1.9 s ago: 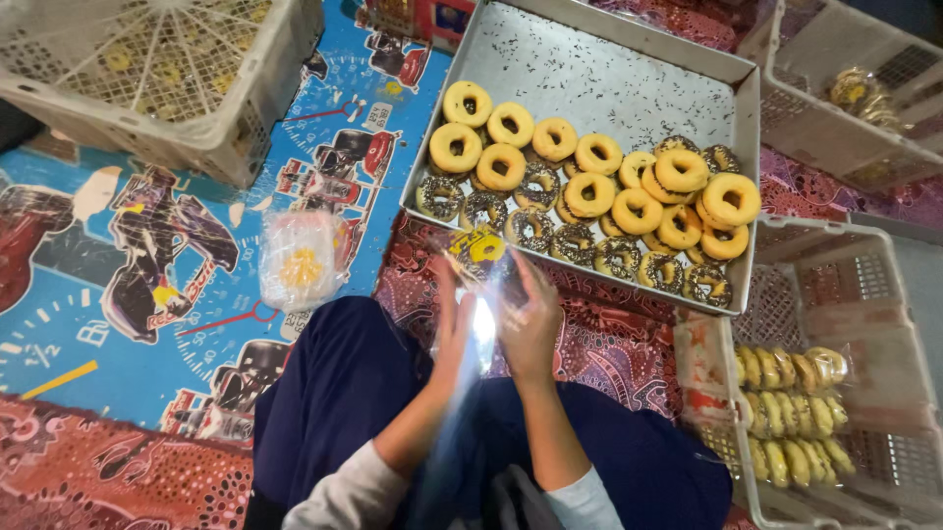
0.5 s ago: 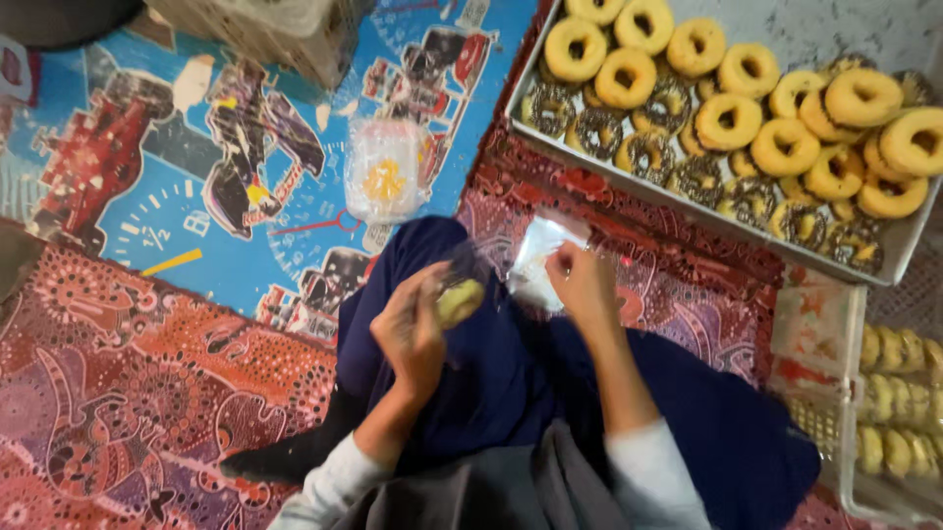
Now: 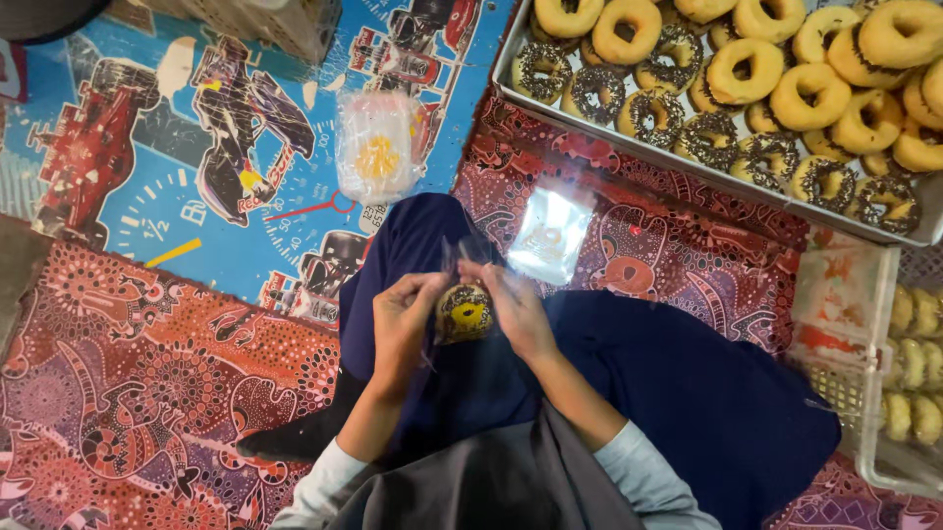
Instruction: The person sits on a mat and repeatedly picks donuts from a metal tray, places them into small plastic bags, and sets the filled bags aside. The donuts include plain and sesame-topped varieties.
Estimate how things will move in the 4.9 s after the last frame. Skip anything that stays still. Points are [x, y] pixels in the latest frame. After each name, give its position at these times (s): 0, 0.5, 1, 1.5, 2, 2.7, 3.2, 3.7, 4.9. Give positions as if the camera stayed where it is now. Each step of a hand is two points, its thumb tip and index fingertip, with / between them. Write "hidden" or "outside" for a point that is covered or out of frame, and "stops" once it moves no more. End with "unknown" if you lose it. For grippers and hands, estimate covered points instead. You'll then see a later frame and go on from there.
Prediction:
chocolate sprinkle donut: [466, 311] [484, 285] [471, 270] [448, 267] [451, 278] [621, 257] [629, 263] stops
chocolate sprinkle donut: [744, 71] [744, 71] [744, 71] [744, 71] [744, 71] [744, 71] [744, 71] [744, 71] [675, 111]
clear bag with yellow logo: [466, 302] [483, 288] [473, 279] [448, 269] [450, 276] [621, 257] [629, 263] stops
clear bag with yellow logo: [550, 234] [550, 234] [550, 234] [550, 234] [550, 234] [553, 238] [573, 213] [595, 188] [684, 108]
left hand: [434, 276]/[444, 279] [444, 297]/[436, 308] [447, 295]/[466, 269] [417, 282]/[412, 292] [431, 293]/[431, 302] [550, 211]/[563, 200] [561, 184]/[557, 148] [584, 144]/[578, 130] [629, 62]/[674, 42]
right hand: [492, 270]/[466, 265] [516, 285]/[510, 282] [500, 287]/[493, 272] [485, 275]/[481, 284] [487, 291]/[485, 304] [635, 239]/[658, 227] [590, 213]/[599, 191] [597, 223]/[590, 204] [662, 156]/[727, 117]

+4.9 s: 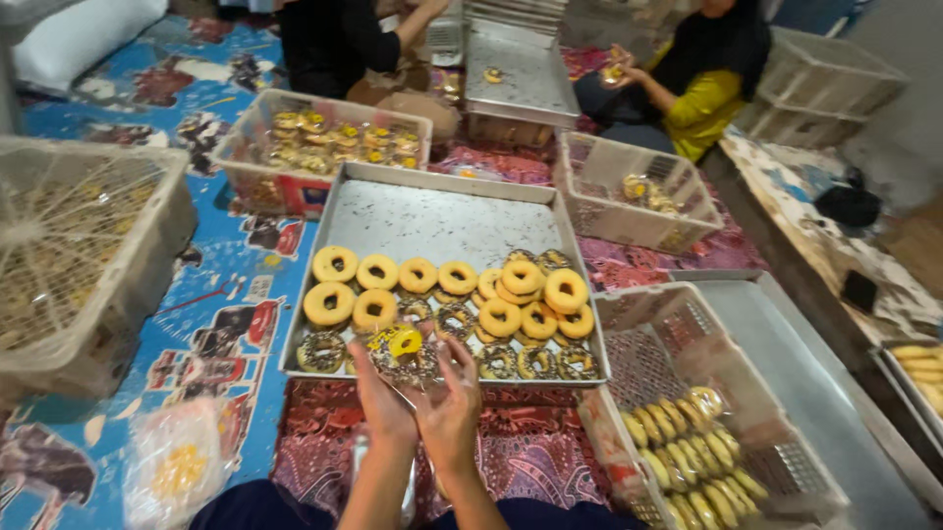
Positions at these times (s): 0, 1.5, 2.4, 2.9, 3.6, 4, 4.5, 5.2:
chocolate sprinkle donut: [402, 355] outside [317, 522] [458, 471] hidden hidden [452, 466] [452, 466]
clear bag with yellow logo: [402, 353] outside [314, 521] [456, 469] hidden hidden [452, 466] [452, 466]
clear bag with yellow logo: hidden [362, 472] [362, 472] [397, 476] [365, 444] [366, 469] [327, 454] [265, 378]
left hand: [349, 342]/[387, 315] outside outside [383, 451]/[389, 438] [367, 433]/[365, 422] [329, 457]/[329, 446] [317, 436]/[316, 430] [244, 366]/[238, 367]
right hand: [404, 387]/[432, 349] outside/[307, 517] [355, 525]/[358, 520] [460, 447]/[476, 430] [383, 434]/[384, 409] [399, 466]/[407, 467] [346, 454]/[356, 413] [358, 348]/[354, 315]

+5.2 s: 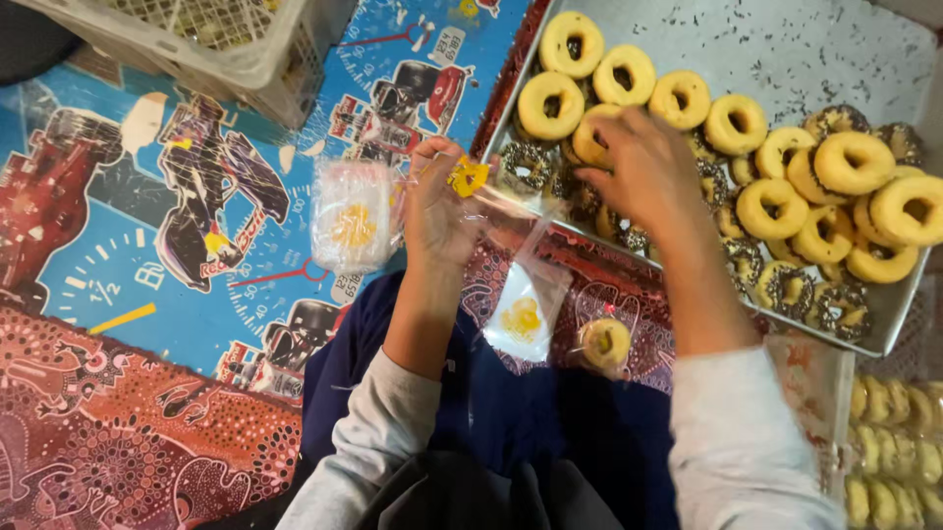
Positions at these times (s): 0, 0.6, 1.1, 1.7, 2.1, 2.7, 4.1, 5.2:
chocolate sprinkle donut: [601, 135] [543, 246] [518, 270] [420, 394] [424, 396] [428, 398] [603, 342] hidden
clear bag with yellow logo: [479, 188] [473, 208] [512, 269] [421, 389] [422, 399] [428, 395] [607, 344] hidden
clear bag with yellow logo: [526, 309] [526, 309] [526, 309] [526, 309] [526, 309] [526, 309] [526, 309] [607, 298]
left hand: [450, 156]/[441, 153] [398, 173]/[445, 152] [549, 369]/[502, 285] [405, 348]/[420, 340] [416, 357]/[425, 341] [361, 358]/[398, 345] [597, 337]/[580, 325] [598, 295]/[605, 285]
right hand: [582, 183]/[592, 134] [521, 279]/[562, 217] [516, 297]/[547, 240] [427, 402]/[450, 406] [428, 359]/[407, 331] [448, 371]/[440, 344] [610, 330]/[632, 326] [704, 347]/[736, 302]

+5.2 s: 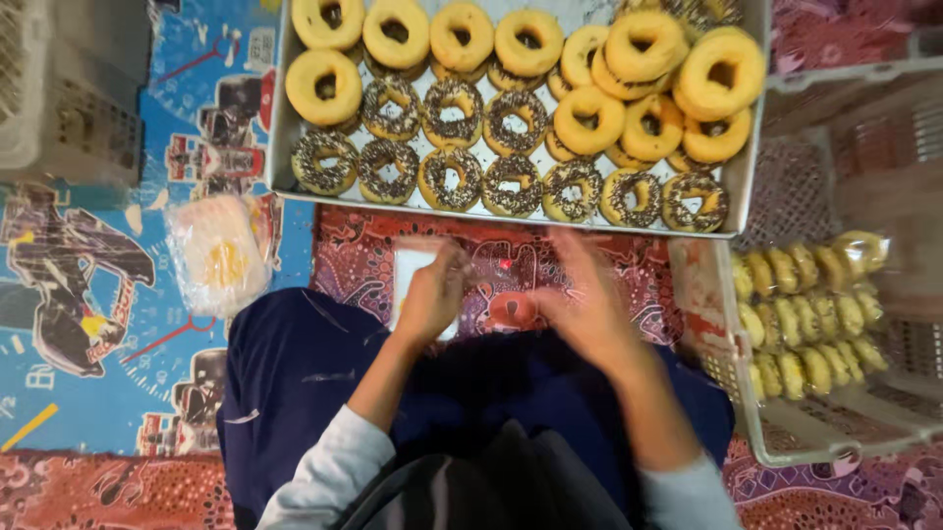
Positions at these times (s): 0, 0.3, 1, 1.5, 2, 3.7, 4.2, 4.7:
chocolate sprinkle donut: [324, 87] [324, 87] [324, 87] [346, 96] [256, 247] hidden hidden hidden
clear bag with yellow logo: [474, 272] [435, 324] [261, 233] [213, 198] [219, 227] hidden hidden hidden
left hand: [459, 272]/[462, 261] [425, 293]/[424, 283] [237, 232]/[260, 174] [169, 176]/[206, 171] [166, 223]/[205, 160] unknown
right hand: [546, 299]/[567, 245] [471, 303]/[469, 291] [284, 262]/[246, 226] [369, 134]/[328, 71] [289, 281]/[301, 218] outside outside [118, 477]/[61, 470]

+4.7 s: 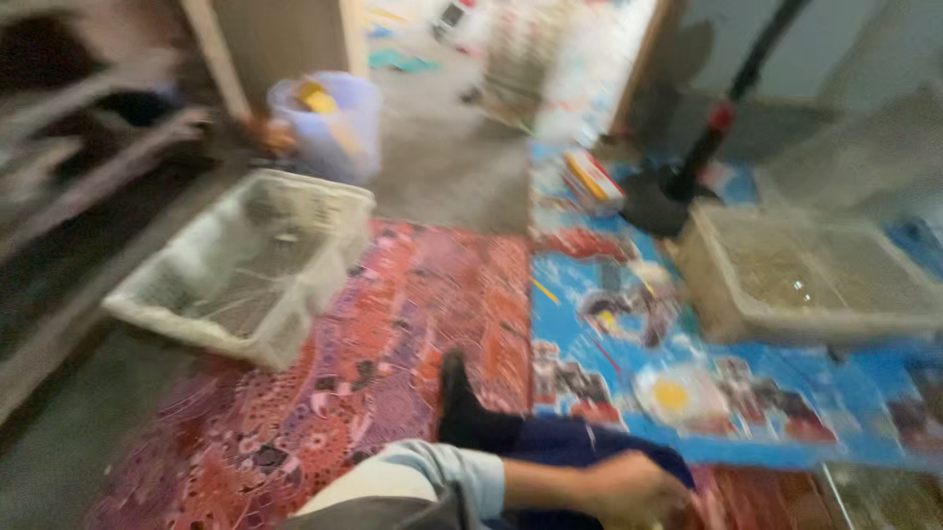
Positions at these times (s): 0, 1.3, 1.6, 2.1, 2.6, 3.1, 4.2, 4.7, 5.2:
chocolate sprinkle donut: hidden outside [704, 526] outside outside stops
clear bag with yellow logo: hidden outside [698, 525] outside outside stops
left hand: [663, 513]/[680, 514] [648, 510]/[649, 521] [657, 500]/[653, 508] outside outside outside outside outside outside
right hand: [657, 473]/[675, 450] outside outside outside outside outside outside outside outside

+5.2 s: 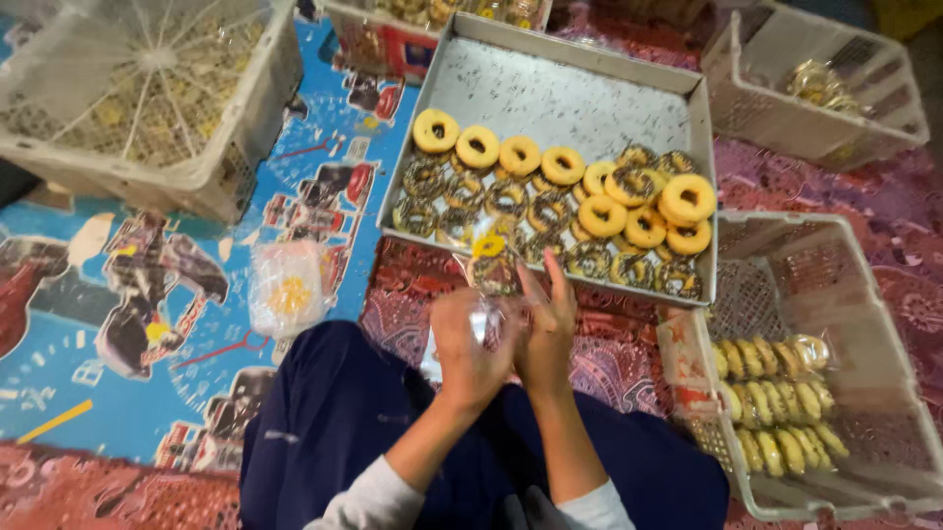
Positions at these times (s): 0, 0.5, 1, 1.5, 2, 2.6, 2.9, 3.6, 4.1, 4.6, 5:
chocolate sprinkle donut: [494, 272] [442, 326] [392, 377] [344, 426] [345, 386] [517, 344] [529, 344] stops
chocolate sprinkle donut: [634, 184] [634, 184] [634, 184] [634, 184] [634, 184] [634, 184] [634, 184] [634, 184] [559, 265] [505, 246] [388, 370]
clear bag with yellow logo: [491, 272] [391, 374] [354, 396] [343, 407] [344, 384] [517, 344] [529, 344] stops
clear bag with yellow logo: [450, 334] [450, 334] [450, 334] [450, 334] [450, 334] [457, 345] [462, 319] [509, 264] [465, 222] [497, 240] [395, 366]
left hand: [519, 328]/[479, 294] [370, 380]/[371, 374] [353, 389]/[357, 375] [285, 388]/[298, 375] [318, 389]/[318, 399] [448, 325]/[456, 313] [467, 307]/[458, 275] [485, 225]/[480, 221] [434, 200]/[464, 194] [519, 333]/[512, 279] [367, 357]/[374, 352]
right hand: [504, 304]/[521, 264] [403, 378]/[402, 365] [358, 373]/[341, 349] [366, 399]/[353, 387] [377, 377]/[383, 380] [518, 323]/[542, 305] [479, 312]/[478, 301] [573, 252]/[580, 246] [548, 261]/[570, 234] [499, 291]/[517, 250] [409, 372]/[413, 365]

